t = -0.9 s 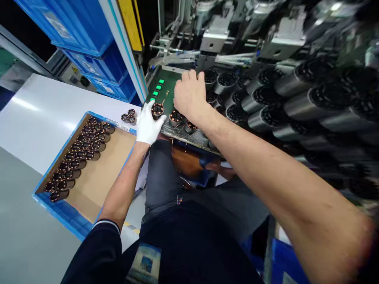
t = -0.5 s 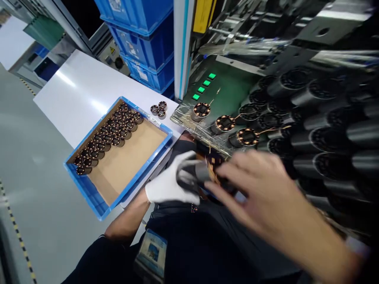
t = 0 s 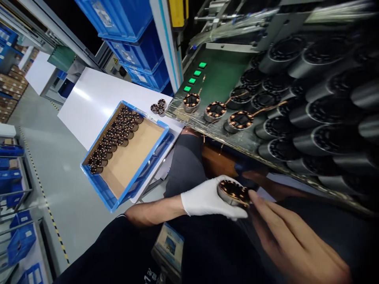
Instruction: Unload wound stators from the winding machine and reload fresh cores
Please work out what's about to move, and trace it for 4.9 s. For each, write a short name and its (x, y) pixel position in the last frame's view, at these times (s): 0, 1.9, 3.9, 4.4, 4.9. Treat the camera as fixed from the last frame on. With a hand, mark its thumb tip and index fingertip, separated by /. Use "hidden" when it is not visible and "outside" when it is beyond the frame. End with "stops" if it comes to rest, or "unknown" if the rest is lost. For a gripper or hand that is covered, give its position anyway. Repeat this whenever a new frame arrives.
copper-wound stator: (233, 196) (237, 198) (251, 253) (270, 240) (270, 239)
left hand: (259, 229)/(246, 197) (260, 218)/(258, 206) (277, 277)/(272, 259) (262, 264)/(237, 231) (280, 261)/(285, 246)

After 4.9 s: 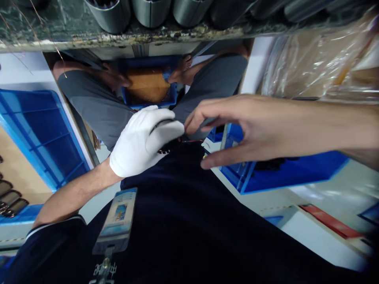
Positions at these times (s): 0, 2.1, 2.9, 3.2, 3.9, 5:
copper-wound stator: (166, 133) (67, 134) (99, 131) (116, 113) (135, 128) (152, 122)
teal-handled wire cutters: hidden (250, 117) (149, 126) (141, 107) (162, 124) (175, 128)
left hand: (176, 143)/(175, 128) (110, 125)/(67, 106) (136, 123)/(97, 101) (133, 112)/(118, 99) (157, 147)/(155, 125) (166, 132)/(154, 121)
right hand: (191, 159)/(190, 138) (177, 145)/(165, 112) (145, 133)/(124, 118) (129, 111)/(135, 117) (153, 142)/(133, 124) (179, 129)/(147, 114)

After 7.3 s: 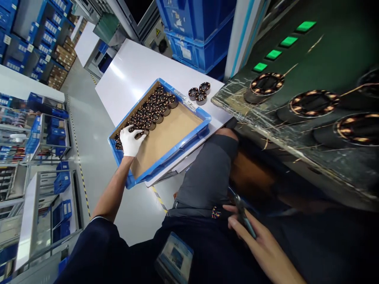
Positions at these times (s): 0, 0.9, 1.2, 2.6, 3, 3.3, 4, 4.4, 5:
copper-wound stator: (265, 87) (263, 119) (301, 225) (312, 270) (310, 267) (299, 261) (296, 256) (307, 262) (311, 270)
teal-handled wire cutters: (244, 216) (270, 249) (331, 281) outside outside outside outside outside outside
left hand: (143, 134)/(141, 132) (296, 136)/(272, 122) (334, 260)/(348, 222) outside/(318, 283) outside outside (297, 275)/(310, 265) outside/(316, 276) outside
right hand: (229, 216)/(223, 207) (261, 247)/(252, 217) (306, 277)/(311, 235) outside/(326, 264) outside outside outside/(327, 266) outside/(333, 268) outside/(339, 259)

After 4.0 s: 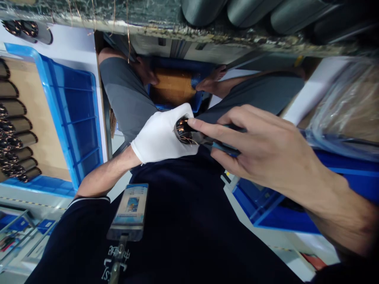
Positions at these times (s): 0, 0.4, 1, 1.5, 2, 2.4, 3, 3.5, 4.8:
copper-wound stator: (185, 131) (191, 128) (197, 130) (195, 125) (174, 138) (34, 164) (28, 155) stops
copper-wound stator: outside outside outside outside outside outside outside outside (157, 109)
teal-handled wire cutters: (210, 143) (218, 137) (221, 128) (213, 110) (170, 120) (150, 121) (167, 131) (184, 131) (188, 103)
left hand: (191, 142)/(188, 130) (198, 142)/(194, 133) (204, 140)/(205, 130) (209, 108)/(210, 122) (175, 155)/(175, 148) (42, 159)/(36, 161) (20, 92)/outside outside (172, 113)/(165, 84)
right hand: (213, 143)/(191, 122) (216, 139)/(192, 121) (218, 132)/(197, 110) (197, 133)/(193, 105) (171, 141)/(171, 142) (146, 131)/(144, 130) (164, 139)/(155, 126) (180, 140)/(172, 120) (174, 109)/(168, 106)

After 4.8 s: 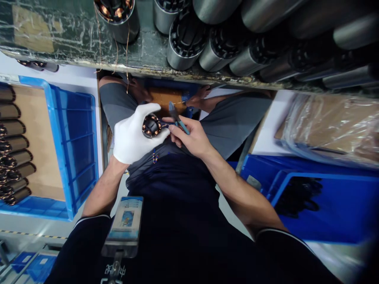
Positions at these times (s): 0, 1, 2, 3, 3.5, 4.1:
copper-wound stator: (152, 126) (175, 147) (182, 142) (187, 149) (188, 152) (21, 195)
teal-handled wire cutters: (178, 121) (211, 162) (208, 150) (209, 148) (199, 133) (147, 146)
left hand: (166, 130)/(158, 106) (189, 163)/(189, 147) (190, 155)/(184, 145) (195, 158)/(192, 150) (189, 163)/(190, 142) (39, 188)/(35, 189)
right hand: (167, 126)/(161, 123) (211, 166)/(189, 145) (204, 156)/(188, 138) (207, 152)/(187, 136) (188, 158)/(184, 146) (138, 159)/(143, 153)

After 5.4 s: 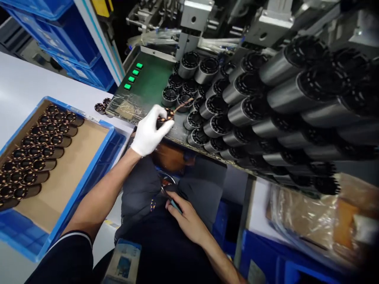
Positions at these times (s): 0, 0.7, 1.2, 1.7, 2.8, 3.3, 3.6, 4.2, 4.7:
copper-wound stator: (165, 119) (168, 148) (170, 169) (182, 184) (185, 194) (189, 195) (191, 199) (189, 207) (71, 200)
teal-handled wire cutters: (172, 202) (193, 192) (186, 177) (195, 175) (207, 210) (210, 203) (207, 206) (195, 193) (164, 188)
right hand: (168, 203)/(161, 192) (183, 197)/(181, 177) (178, 180)/(174, 172) (181, 193)/(183, 178) (209, 214)/(193, 191) (208, 208)/(195, 186) (206, 209)/(193, 188) (192, 211)/(189, 204) (160, 197)/(157, 194)

